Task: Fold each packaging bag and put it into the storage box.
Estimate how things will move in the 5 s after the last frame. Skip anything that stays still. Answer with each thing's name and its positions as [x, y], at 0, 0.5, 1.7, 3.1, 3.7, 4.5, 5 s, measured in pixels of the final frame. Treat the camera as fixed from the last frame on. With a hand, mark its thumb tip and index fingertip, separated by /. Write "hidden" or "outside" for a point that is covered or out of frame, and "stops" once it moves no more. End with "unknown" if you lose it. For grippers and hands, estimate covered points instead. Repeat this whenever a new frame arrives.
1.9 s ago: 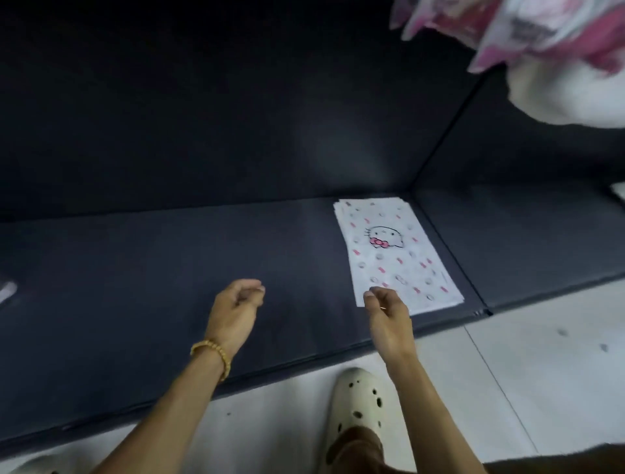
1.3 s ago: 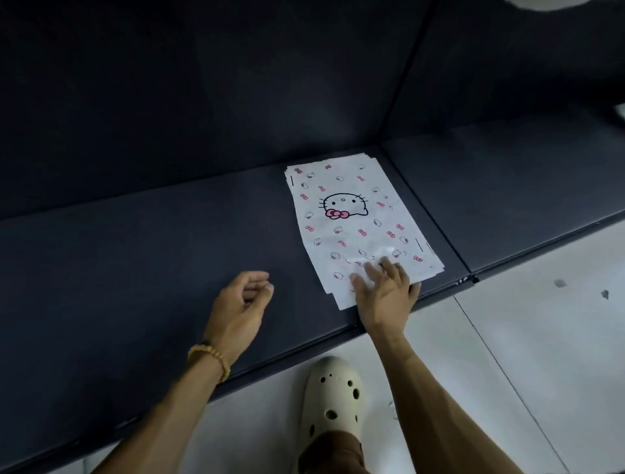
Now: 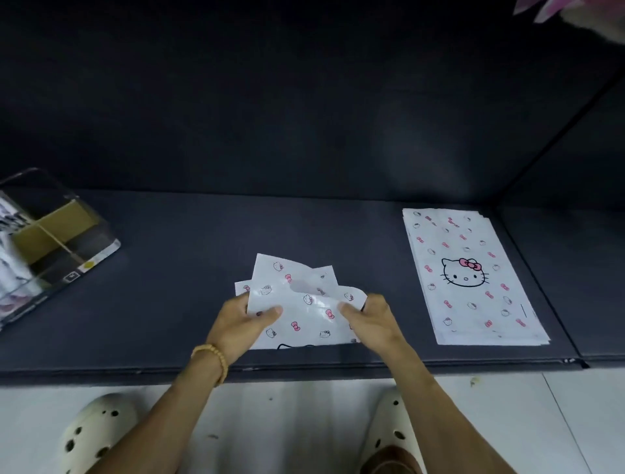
white Hello Kitty packaging bag: [301, 309] [283, 321] [281, 311] [286, 306] [287, 305] [291, 290] [286, 286]
left hand: [277, 308]/[277, 308] [242, 330]/[229, 352] [254, 369]/[260, 361] [254, 341]/[262, 324] [265, 340]/[263, 315] [250, 279]/[246, 274] [243, 281]/[237, 277]
right hand: [342, 305]/[338, 309] [335, 313]/[341, 320] [329, 310]/[333, 289] [294, 336]/[299, 303] [325, 344]/[326, 344] [331, 281]/[335, 282] [327, 270]/[333, 272]

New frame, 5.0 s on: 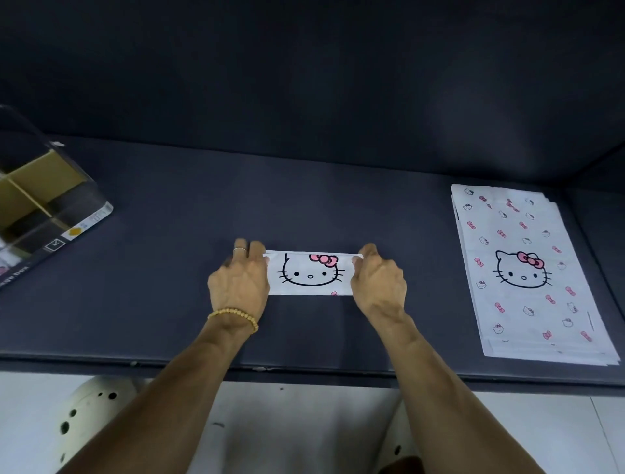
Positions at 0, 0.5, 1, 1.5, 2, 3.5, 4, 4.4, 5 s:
white Hello Kitty packaging bag: [310, 273] [309, 272] [307, 274] [306, 293] [292, 320] [275, 315] [272, 317] [273, 321] [282, 323]
left hand: [258, 262]/[251, 257] [271, 281]/[276, 254] [275, 278]/[279, 246] [276, 321]/[269, 297] [276, 356]/[279, 345] [270, 336]/[256, 306] [267, 352]/[251, 336] [261, 314]/[273, 284] [260, 331]/[262, 302]
right hand: [359, 256]/[364, 258] [361, 255]/[372, 249] [326, 278]/[330, 245] [325, 322]/[324, 307] [318, 360]/[304, 333] [302, 295]/[302, 306] [297, 305]/[304, 288] [290, 328]/[292, 297] [306, 330]/[305, 302]

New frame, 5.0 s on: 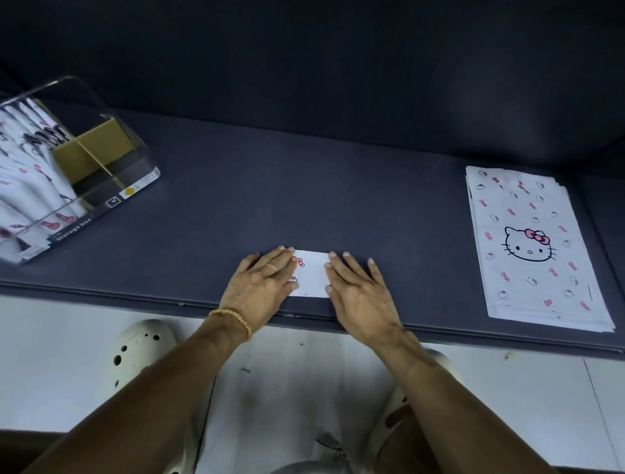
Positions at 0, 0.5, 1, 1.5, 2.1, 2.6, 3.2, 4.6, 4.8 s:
white Hello Kitty packaging bag: [311, 274] [302, 269] [248, 226] [148, 181] [60, 103] [67, 116] stops
white Hello Kitty packaging bag: [531, 245] [531, 245] [531, 245] [531, 245] hidden hidden hidden [507, 244] [499, 241]
left hand: [288, 284]/[290, 260] [298, 277]/[288, 237] [229, 222]/[231, 231] [97, 201]/[99, 199] [39, 184]/[35, 179] [44, 199]/[43, 196] [92, 203]/[89, 200] [435, 271]/[430, 263] [433, 273]/[427, 249]
right hand: [330, 285]/[328, 262] [318, 274]/[321, 279] [262, 213]/[263, 217] [160, 159]/[156, 166] [62, 100]/[59, 106] [67, 126]/[65, 135] [146, 138]/[137, 133] [512, 286]/[507, 290] [505, 272]/[498, 279]

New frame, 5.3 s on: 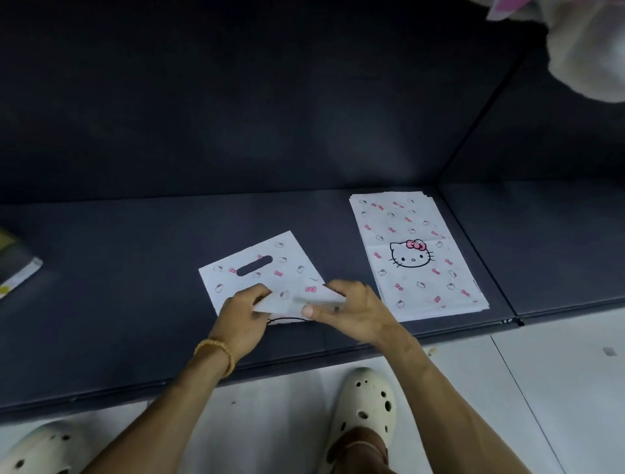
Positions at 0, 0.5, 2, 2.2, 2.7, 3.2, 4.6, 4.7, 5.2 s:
white Hello Kitty packaging bag: [273, 281] [226, 312] [201, 309] [207, 309] [204, 308] [202, 293] [208, 285] [205, 287] [205, 291]
left hand: [269, 306]/[276, 308] [189, 329]/[188, 341] [196, 336]/[195, 304] [188, 359]/[198, 337] [208, 345]/[210, 325] [186, 312]/[191, 316] [190, 319]/[190, 293] [189, 322]/[189, 295] [195, 308]/[198, 284]
right hand: [303, 308]/[315, 302] [289, 302]/[298, 314] [239, 329]/[234, 299] [268, 323]/[259, 297] [257, 342]/[255, 335] [266, 298]/[265, 298] [211, 302]/[205, 276] [231, 294]/[227, 267] [250, 312]/[244, 298]

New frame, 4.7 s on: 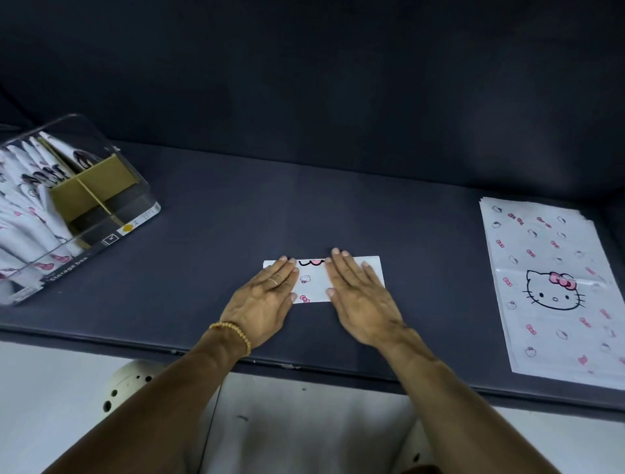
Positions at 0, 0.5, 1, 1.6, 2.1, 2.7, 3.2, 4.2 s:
white Hello Kitty packaging bag: [321, 280] [323, 283] [309, 320] [317, 310] [318, 307] [329, 300] [337, 300] [285, 263]
left hand: [284, 303]/[289, 274] [295, 292]/[299, 265] [281, 368]/[290, 347] [305, 321]/[299, 325] [310, 314]/[316, 291] [316, 302]/[332, 272] [314, 290]/[328, 264] [269, 256]/[275, 265]
right hand: [332, 285]/[332, 253] [349, 311]/[345, 294] [324, 359]/[313, 326] [337, 307]/[338, 314] [341, 294]/[343, 293] [348, 315]/[348, 293] [362, 321]/[363, 296] [302, 257]/[299, 260]

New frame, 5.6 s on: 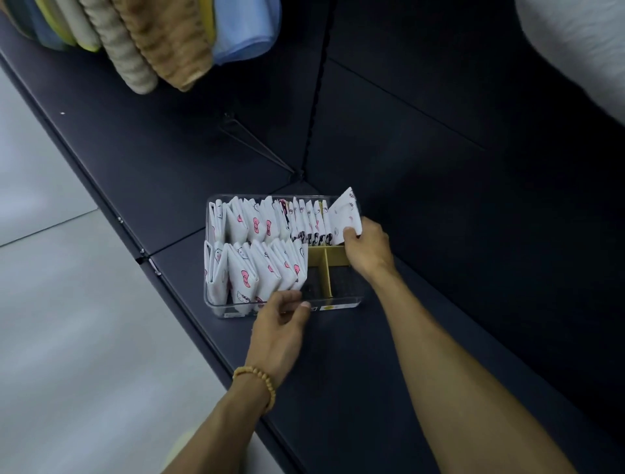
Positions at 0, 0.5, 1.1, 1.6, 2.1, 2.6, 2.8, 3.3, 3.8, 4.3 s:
white Hello Kitty packaging bag: [345, 216] [337, 222] [345, 230] hidden hidden hidden hidden hidden hidden hidden
left hand: [306, 301]/[305, 294] [303, 305]/[305, 298] [357, 364]/[359, 359] outside outside outside outside outside outside outside
right hand: [350, 226]/[342, 230] [335, 230]/[333, 237] [470, 387]/[466, 377] outside outside outside outside outside outside outside

